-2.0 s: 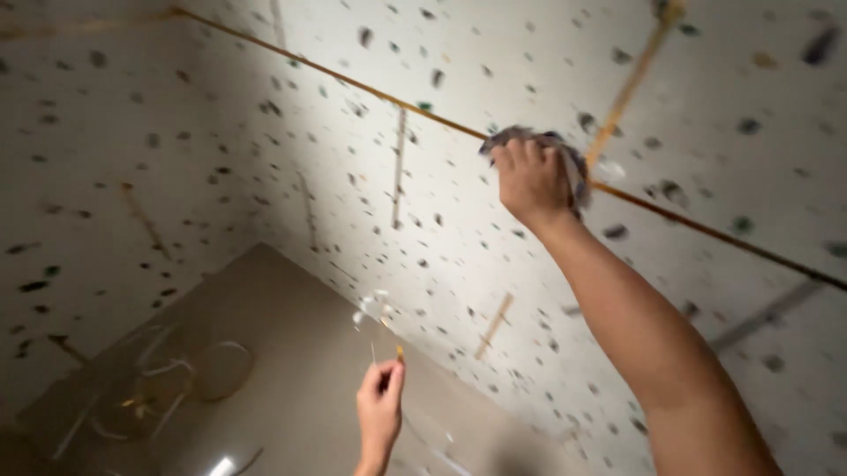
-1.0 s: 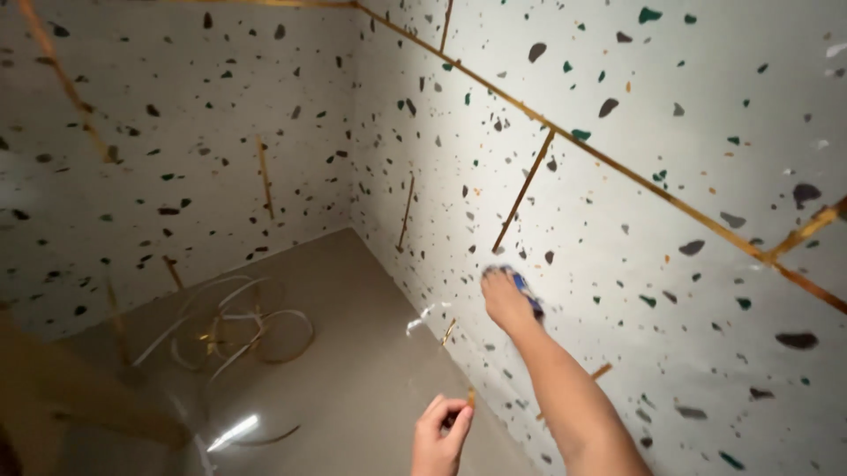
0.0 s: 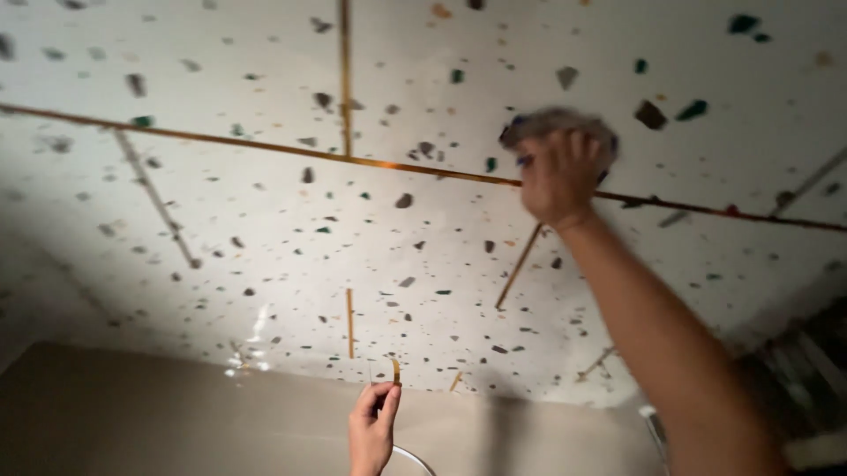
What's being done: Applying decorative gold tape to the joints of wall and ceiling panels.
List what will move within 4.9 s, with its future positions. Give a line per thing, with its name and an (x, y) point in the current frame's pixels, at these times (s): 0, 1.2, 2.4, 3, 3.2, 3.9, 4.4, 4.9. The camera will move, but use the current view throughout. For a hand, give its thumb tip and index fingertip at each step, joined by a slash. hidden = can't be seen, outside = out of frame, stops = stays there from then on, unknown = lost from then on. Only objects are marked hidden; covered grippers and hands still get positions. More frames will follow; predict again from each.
grey and blue cloth: (561, 132) outside (702, 380) (749, 319) (741, 309) (730, 311) (722, 349) (723, 347)
long gold tape strip with white backing: (396, 374) (577, 403) (726, 306) (786, 304) (806, 306) (773, 303) (744, 312) (751, 304)
small thin metal cutting tool: hidden (543, 391) hidden (740, 285) (752, 285) (750, 285) (748, 286) (740, 281)
left hand: (395, 390)/(395, 388) (574, 431)/(574, 427) (762, 322)/(754, 318) (766, 315)/(761, 310) (779, 318)/(773, 314) (752, 319)/(750, 314) (744, 331)/(761, 315) (731, 326)/(750, 309)
right hand: (522, 170)/(520, 156) (600, 380)/(588, 389) (764, 319)/(739, 296) (794, 304)/(816, 301) (756, 295)/(764, 287) (735, 293)/(719, 290) (778, 320)/(742, 295) (768, 307)/(752, 291)

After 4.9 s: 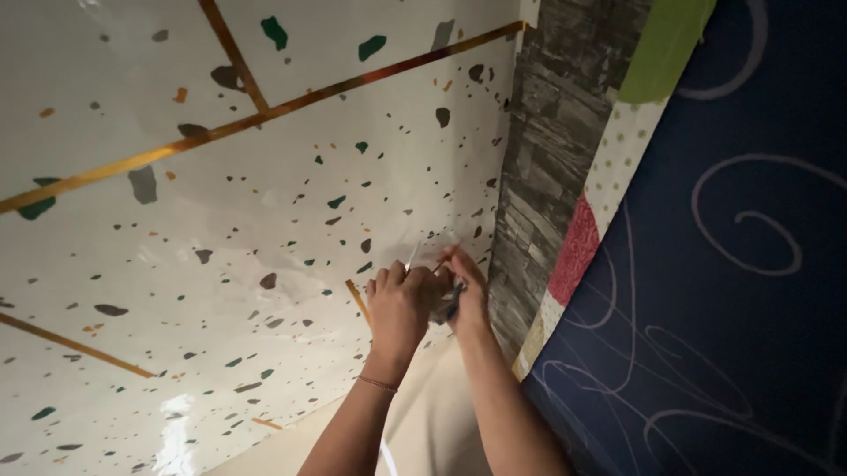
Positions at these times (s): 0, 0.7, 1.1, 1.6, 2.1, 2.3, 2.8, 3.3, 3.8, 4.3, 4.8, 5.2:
grey and blue cloth: (446, 301) (445, 274) (453, 251) (463, 247) (468, 244) (470, 246) (459, 265) (447, 278) (425, 275) (415, 275) (416, 281) (411, 286)
long gold tape strip with white backing: (438, 266) (437, 261) (450, 238) (458, 233) (462, 233) (463, 234) (446, 254) (437, 264) (409, 265) (390, 270) (394, 274) (385, 274)
small thin metal cutting tool: (412, 258) (418, 255) (429, 242) (440, 237) (446, 238) (446, 239) (432, 255) (405, 269) (374, 272) (345, 278) (347, 278) (334, 276)
left hand: (422, 292)/(425, 275) (425, 284)/(424, 255) (440, 268)/(440, 233) (447, 266)/(444, 246) (455, 261)/(454, 244) (455, 260)/(455, 247) (433, 282)/(437, 264) (411, 293)/(419, 283) (397, 293)/(393, 286) (369, 292)/(365, 275) (375, 297)/(372, 291) (364, 293)/(361, 288)
right hand: (458, 259)/(449, 252) (464, 241)/(463, 239) (477, 224)/(478, 222) (485, 218)/(486, 215) (493, 221)/(494, 217) (498, 220)/(495, 217) (490, 223)/(488, 223) (472, 231)/(466, 242) (450, 226)/(444, 241) (438, 227)/(436, 244) (442, 234)/(441, 254) (432, 241)/(430, 255)

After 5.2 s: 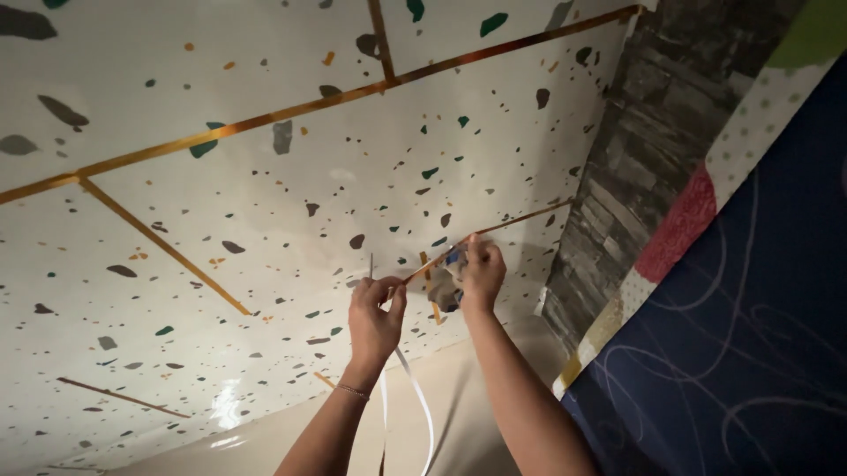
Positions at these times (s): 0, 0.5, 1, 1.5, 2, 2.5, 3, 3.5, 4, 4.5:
grey and blue cloth: (447, 282) (458, 271) (462, 284) (451, 291) (451, 290) (452, 292) (447, 285) (521, 247) (555, 216) (509, 235)
long gold tape strip with white backing: (423, 268) (453, 282) (438, 282) (428, 270) (412, 282) stops
small thin metal cutting tool: (371, 267) (417, 294) (390, 291) (370, 273) (351, 287) (350, 287) (345, 288) (339, 286) (336, 291) (349, 282)
left hand: (403, 289)/(400, 282) (440, 320)/(438, 321) (415, 311)/(413, 314) (403, 291)/(398, 290) (385, 308)/(380, 306) (382, 302)/(376, 307) (378, 300)/(373, 302) (373, 298)/(369, 300) (374, 303)/(369, 307) (386, 304)/(379, 299)
right hand: (474, 235)/(470, 250) (485, 233)/(482, 253) (493, 241)/(487, 248) (481, 255)/(474, 256) (470, 247)/(468, 253) (470, 249)/(469, 257) (457, 255)/(461, 266) (544, 250)/(538, 234) (537, 225)/(543, 214) (500, 242)/(506, 232)

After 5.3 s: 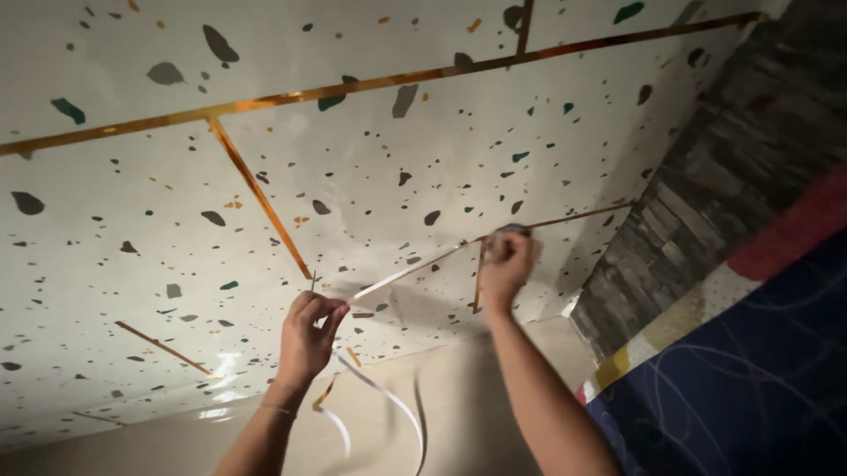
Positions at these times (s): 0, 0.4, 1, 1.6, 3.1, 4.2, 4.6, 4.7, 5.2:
grey and blue cloth: (506, 238) (485, 251) (464, 287) (279, 427) (335, 470) (317, 394) (395, 368) (452, 330) (493, 318)
long gold tape strip with white backing: (397, 276) (393, 279) (371, 311) (312, 385) (351, 382) (357, 325) (318, 347) (311, 342) (315, 330)
small thin metal cutting tool: (312, 284) (310, 283) (299, 306) hidden (304, 395) (294, 327) (248, 335) (236, 338) (247, 323)
left hand: (347, 307)/(343, 304) (345, 306)/(336, 303) (318, 342)/(315, 334) (208, 471)/(204, 447) (303, 432)/(306, 425) (311, 364)/(303, 355) (279, 372)/(277, 367) (269, 360)/(263, 360) (285, 340)/(272, 345)
right hand: (499, 245)/(505, 238) (475, 252)/(483, 246) (491, 273)/(487, 273) (302, 370)/(294, 367) (299, 457)/(308, 415) (308, 350)/(307, 346) (396, 330)/(398, 321) (451, 303)/(457, 301) (480, 283)/(499, 289)

